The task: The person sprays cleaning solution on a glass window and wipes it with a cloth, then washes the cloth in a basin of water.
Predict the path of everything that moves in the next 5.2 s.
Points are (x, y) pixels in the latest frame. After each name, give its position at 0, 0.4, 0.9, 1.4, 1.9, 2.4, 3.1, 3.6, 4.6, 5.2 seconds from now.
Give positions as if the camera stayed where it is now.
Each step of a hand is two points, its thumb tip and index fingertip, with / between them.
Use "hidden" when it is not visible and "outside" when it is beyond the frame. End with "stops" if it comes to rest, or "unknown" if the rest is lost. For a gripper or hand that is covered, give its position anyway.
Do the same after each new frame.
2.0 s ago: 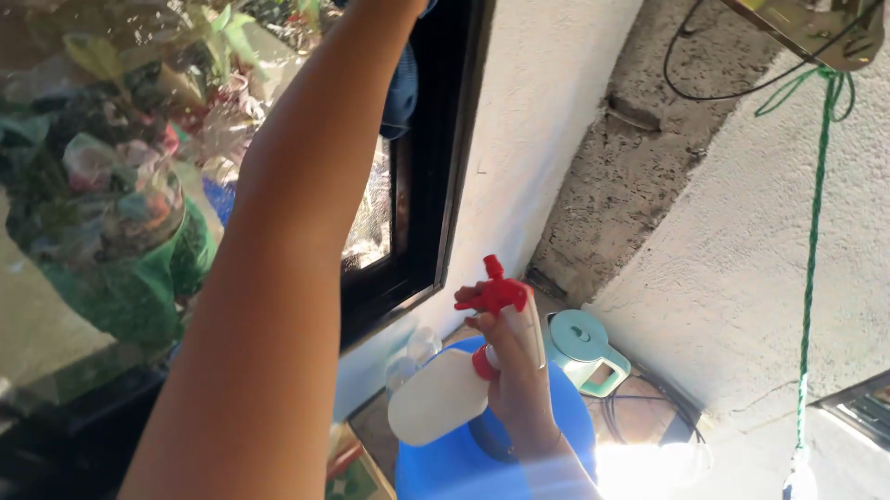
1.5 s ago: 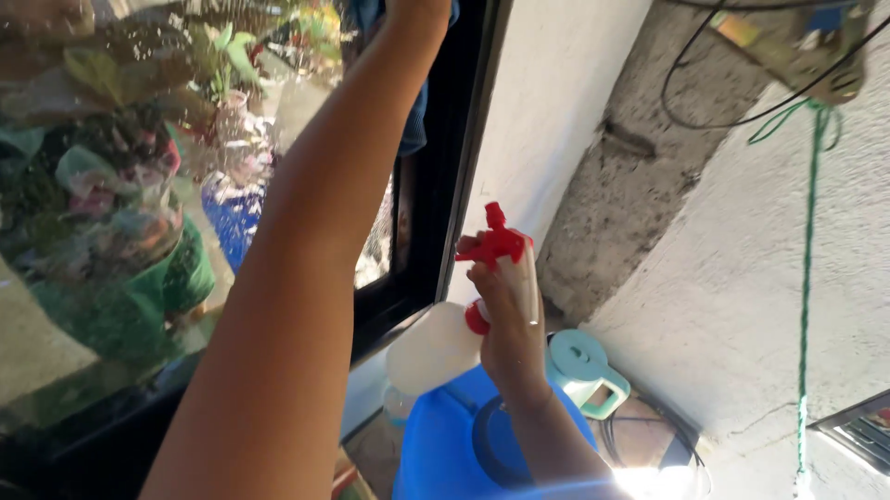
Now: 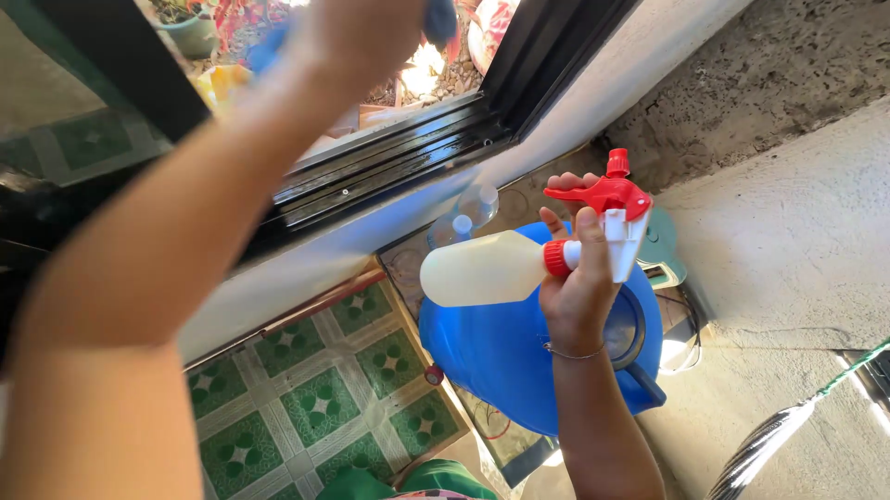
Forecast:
white spray bottle with red trigger: (521, 262) (537, 257) (561, 220) (601, 142) (536, 163) (506, 185) (526, 162) (529, 162) (554, 162) (551, 162)
blue cloth: (278, 44) (442, 128) (432, 131) outside outside outside outside outside hidden outside
left hand: (399, 30)/(401, 26) (437, 145)/(432, 118) (439, 130)/(404, 92) outside outside outside outside outside unknown
right hand: (586, 210)/(597, 177) (601, 213)/(620, 179) (618, 164)/(641, 149) (637, 53)/(713, 29) (550, 80)/(606, 78) (525, 92)/(557, 100) (550, 98)/(585, 77) (592, 81)/(617, 66) (622, 83)/(647, 61) (617, 88)/(651, 69)

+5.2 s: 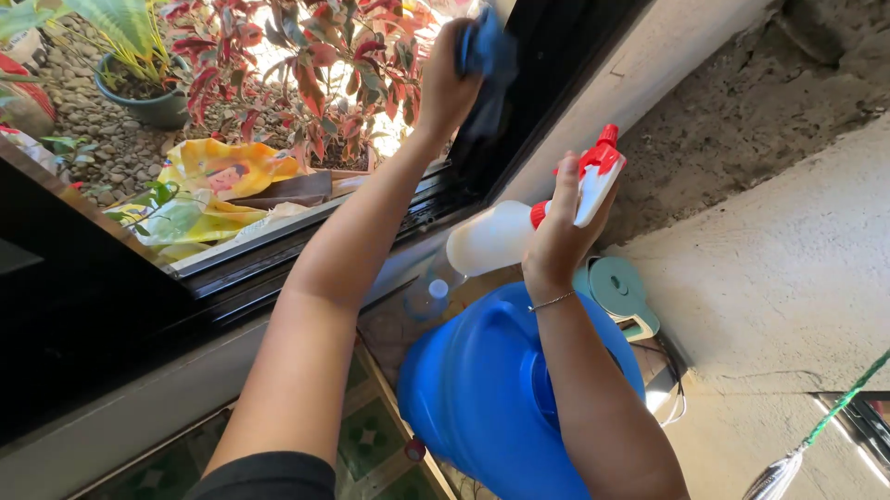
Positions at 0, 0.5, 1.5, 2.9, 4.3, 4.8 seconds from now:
white spray bottle with red trigger: (517, 226) (514, 244) (568, 216) (535, 222) (533, 224) (523, 216)
blue cloth: (487, 67) (460, 179) (463, 178) (448, 193) (356, 223) (35, 409)
left hand: (486, 70)/(480, 36) (454, 176)/(457, 158) (465, 173)/(457, 149) (396, 209)/(393, 202) (370, 240)/(368, 219) (73, 384)/(74, 358)
right hand: (571, 161)/(599, 143) (573, 166)/(593, 146) (641, 157)/(665, 145) (593, 149)/(613, 134) (586, 154)/(611, 139) (579, 148)/(606, 134)

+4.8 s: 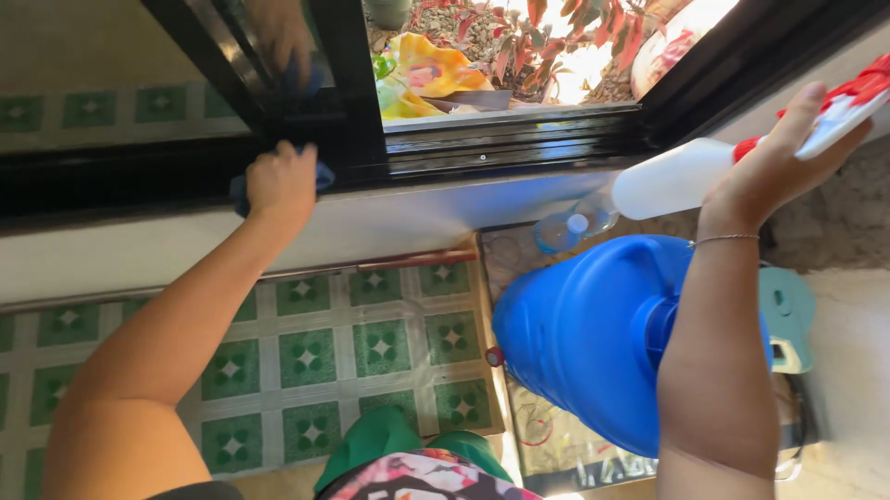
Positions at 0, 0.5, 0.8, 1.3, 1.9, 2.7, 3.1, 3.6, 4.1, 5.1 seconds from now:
white spray bottle with red trigger: (702, 167) (627, 198) (610, 227) (602, 255) (517, 366) (469, 379) (300, 473) outside outside hidden
blue cloth: (278, 183) (330, 178) (236, 219) (340, 172) (496, 137) (461, 180) (208, 336) outside outside hidden
left hand: (300, 177)/(304, 161) (343, 177)/(345, 175) (266, 198)/(258, 192) (338, 161)/(335, 158) (515, 149)/(497, 121) (472, 180)/(464, 168) (194, 312)/(192, 306) outside outside unknown
right hand: (818, 99)/(865, 93) (674, 122)/(682, 105) (632, 151)/(638, 126) (614, 185)/(624, 149) (539, 338)/(544, 295) (475, 353)/(481, 314) (282, 434)/(276, 393) outside outside unknown

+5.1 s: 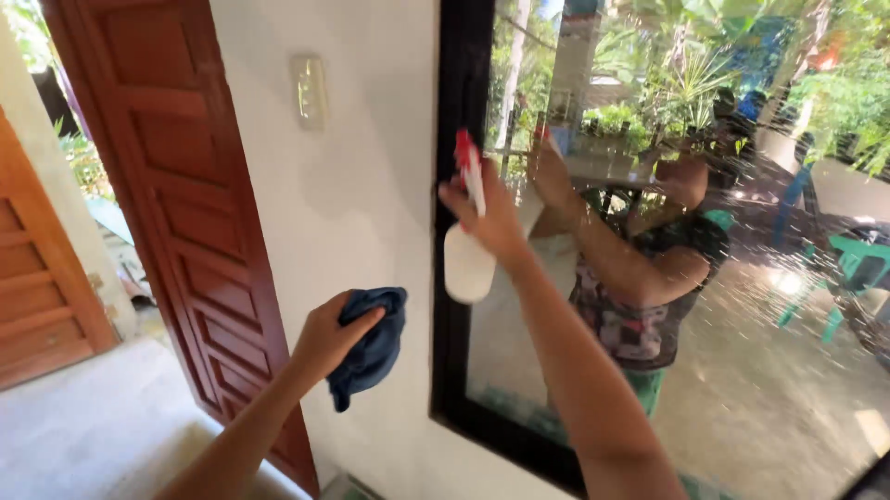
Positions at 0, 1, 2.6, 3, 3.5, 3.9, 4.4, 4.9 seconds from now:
white spray bottle with red trigger: (469, 247) (529, 202) (589, 322) (564, 380) (569, 388) (565, 393) (567, 428) (563, 454)
blue cloth: (369, 342) (388, 292) (441, 116) (453, 258) (455, 278) (457, 293) (459, 311) (459, 248)
black-framed sliding glass window panel: (674, 243) (645, 229) (763, 473) stops
left hand: (380, 311)/(372, 310) (394, 263)/(391, 264) (485, 118)/(481, 101) (470, 266)/(471, 249) unknown
right hand: (445, 193)/(465, 160) (451, 170)/(468, 141) (572, 271)/(585, 250) (558, 329)/(561, 305) (558, 338)/(562, 312) (553, 342)/(558, 319) (557, 380)/(561, 356) (548, 407)/(557, 385)

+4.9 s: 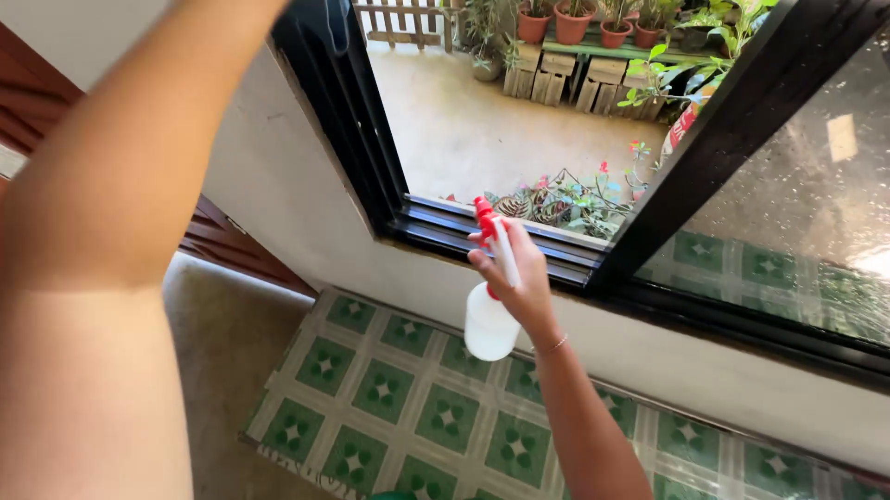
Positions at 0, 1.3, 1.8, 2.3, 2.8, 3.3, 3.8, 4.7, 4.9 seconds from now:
white spray bottle with red trigger: (494, 303) (485, 333) (481, 292) (462, 281) (479, 278) (487, 289) stops
blue cloth: (317, 28) (402, 200) (390, 274) (373, 300) (414, 272) (406, 224) (450, 240) (426, 243) (429, 230)
left hand: (378, 45)/(357, 14) (417, 202)/(415, 201) (377, 275)/(386, 254) (362, 287)/(350, 280) (416, 265)/(391, 255) (410, 234)/(405, 217) (452, 243)/(446, 227) (417, 214)/(412, 205) (429, 220)/(422, 213)
right hand: (474, 254)/(488, 220) (481, 299)/(491, 269) (462, 229)/(458, 231) (436, 226)/(437, 233) (461, 221)/(460, 231) (467, 251)/(469, 250) (474, 251)/(474, 249) (477, 244)/(476, 240) (477, 244)/(476, 240)

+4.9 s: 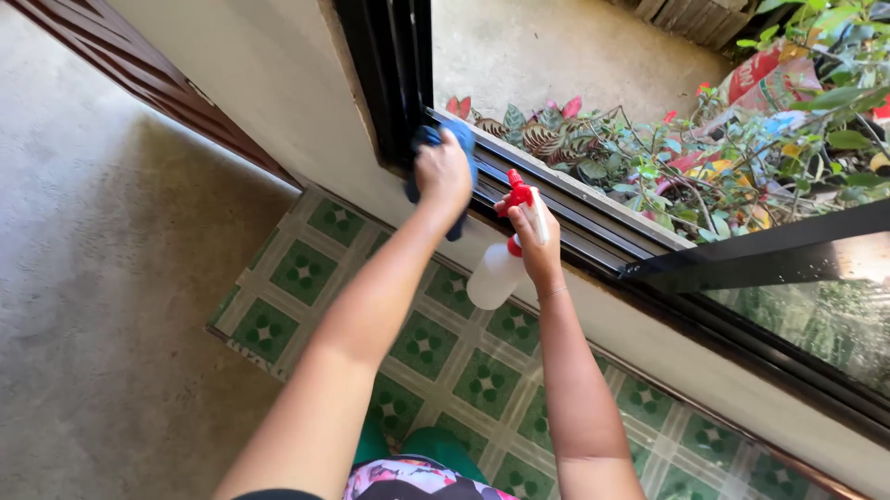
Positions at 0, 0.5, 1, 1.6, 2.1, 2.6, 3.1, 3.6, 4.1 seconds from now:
white spray bottle with red trigger: (503, 260) (504, 263) (502, 267) (504, 262) (504, 248) (538, 251) (546, 332) (586, 304) (640, 298)
blue cloth: (448, 164) (469, 177) (455, 171) (462, 169) (457, 173) (456, 172) (589, 214) (480, 171) (502, 196)
left hand: (451, 152)/(443, 140) (463, 166)/(453, 149) (461, 149)/(453, 129) (474, 143)/(467, 129) (465, 126)/(459, 117) (466, 137)/(457, 115) (592, 227)/(605, 215) (486, 156)/(493, 138) (498, 207)/(510, 193)
right hand: (512, 209)/(509, 198) (513, 209)/(509, 201) (515, 209)/(510, 199) (518, 206)/(512, 197) (514, 191)/(509, 177) (573, 188)/(569, 175) (591, 300)/(595, 278) (604, 265)/(616, 240) (668, 240)/(690, 230)

